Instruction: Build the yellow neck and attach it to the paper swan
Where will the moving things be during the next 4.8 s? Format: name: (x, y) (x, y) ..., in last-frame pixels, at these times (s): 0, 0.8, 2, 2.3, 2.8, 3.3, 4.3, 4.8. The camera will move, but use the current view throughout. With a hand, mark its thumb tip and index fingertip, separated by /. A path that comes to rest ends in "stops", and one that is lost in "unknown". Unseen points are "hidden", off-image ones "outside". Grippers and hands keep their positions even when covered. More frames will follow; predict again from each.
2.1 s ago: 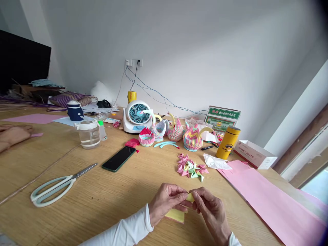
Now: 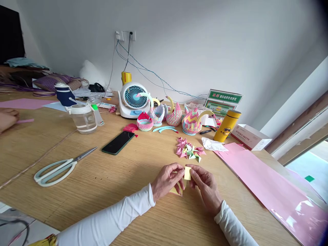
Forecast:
small yellow paper piece: (188, 174) (187, 174) (183, 175) (183, 170) (181, 167) (181, 166) (183, 167) (186, 165)
left hand: (189, 170)/(187, 175) (189, 172)/(187, 175) (184, 176)/(183, 175) (182, 167)/(176, 167) (181, 165)/(180, 174) (185, 164)/(181, 177) (189, 175)/(188, 177) (189, 173)/(189, 174)
right hand: (190, 170)/(185, 167) (191, 170)/(185, 169) (188, 176)/(183, 174) (192, 176)/(188, 173) (193, 178)/(185, 176) (189, 176)/(185, 176) (188, 172)/(190, 175) (189, 171)/(190, 175)

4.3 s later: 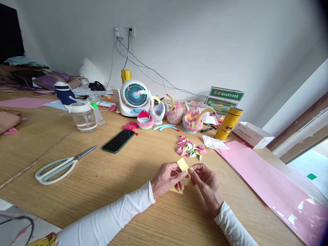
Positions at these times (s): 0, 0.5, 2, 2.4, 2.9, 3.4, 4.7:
small yellow paper piece: (183, 165) (186, 164) (189, 163) (190, 169) (188, 171) stops
left hand: (190, 173)/(189, 176) (190, 172)/(190, 172) (188, 167)/(187, 168) (189, 169)/(186, 174) stops

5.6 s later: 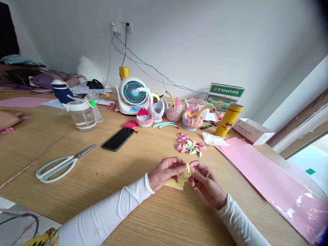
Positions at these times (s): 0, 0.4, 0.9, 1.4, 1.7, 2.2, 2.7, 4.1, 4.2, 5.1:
small yellow paper piece: (188, 170) (188, 172) (188, 169) (187, 164) (189, 163) (188, 164) stops
left hand: (189, 168)/(187, 168) (190, 170)/(187, 168) (188, 166)/(186, 165) (187, 163)/(184, 161) (189, 166)/(188, 163) (189, 168)/(189, 165) (189, 171)/(192, 171) (191, 173)/(189, 174) (191, 172)/(189, 175) (189, 166)/(186, 173)

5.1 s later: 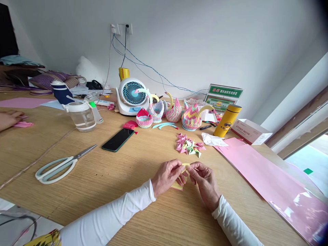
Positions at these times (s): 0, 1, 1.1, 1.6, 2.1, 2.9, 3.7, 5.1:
small yellow paper piece: (186, 165) (185, 164) (184, 164) (186, 164) (184, 163) (185, 163) (185, 172) (189, 177)
left hand: (188, 166)/(185, 173) (189, 167)/(187, 173) (189, 166)/(188, 172) (189, 168)/(192, 171) (185, 161)/(189, 159) (185, 162)/(179, 158) (189, 168)/(186, 167) (191, 171)/(189, 174)
right hand: (187, 167)/(188, 172) (187, 166)/(189, 169) (188, 165)/(190, 169) (188, 166)/(191, 166) (188, 166)/(189, 170) stops

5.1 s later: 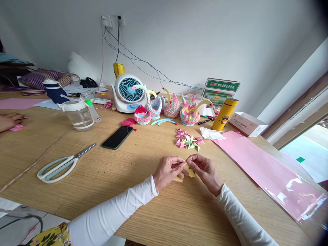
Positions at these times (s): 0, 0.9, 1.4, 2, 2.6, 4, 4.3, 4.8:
small yellow paper piece: (189, 169) (187, 168) (185, 166) (183, 165) (183, 162) (184, 163) (184, 165) (186, 161)
left hand: (190, 164)/(189, 167) (189, 163)/(185, 166) (186, 161)/(184, 163) (185, 161)/(183, 163) (185, 156)/(182, 160) (187, 158)/(185, 164) (187, 159)/(185, 165) (185, 156)/(180, 159)
right hand: (188, 161)/(188, 164) (187, 162)/(187, 166) (187, 161)/(186, 164) (187, 165)/(182, 164) (189, 162)/(184, 159) (186, 162)/(185, 165) (185, 163)/(185, 166) (185, 162)/(186, 156)

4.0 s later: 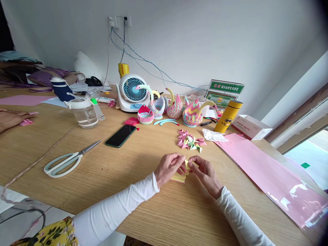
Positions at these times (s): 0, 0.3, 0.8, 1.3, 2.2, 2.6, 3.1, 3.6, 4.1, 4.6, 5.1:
left hand: (190, 158)/(187, 164) (190, 160)/(188, 165) (188, 157)/(183, 160) (189, 159)/(186, 161) (190, 162)/(186, 162) (190, 160)/(186, 164) (191, 162)/(187, 164) (192, 163)/(187, 167) (190, 162)/(187, 166) (191, 163)/(187, 160) (192, 162)/(188, 163)
right hand: (188, 163)/(187, 165) (188, 164)/(187, 167) (188, 163)/(188, 156) (189, 162)/(189, 156) (189, 163)/(189, 164) (189, 162)/(189, 162) (190, 160)/(188, 163) (190, 161)/(188, 164) (190, 161)/(189, 166) (193, 160)/(189, 156) (190, 162)/(189, 162)

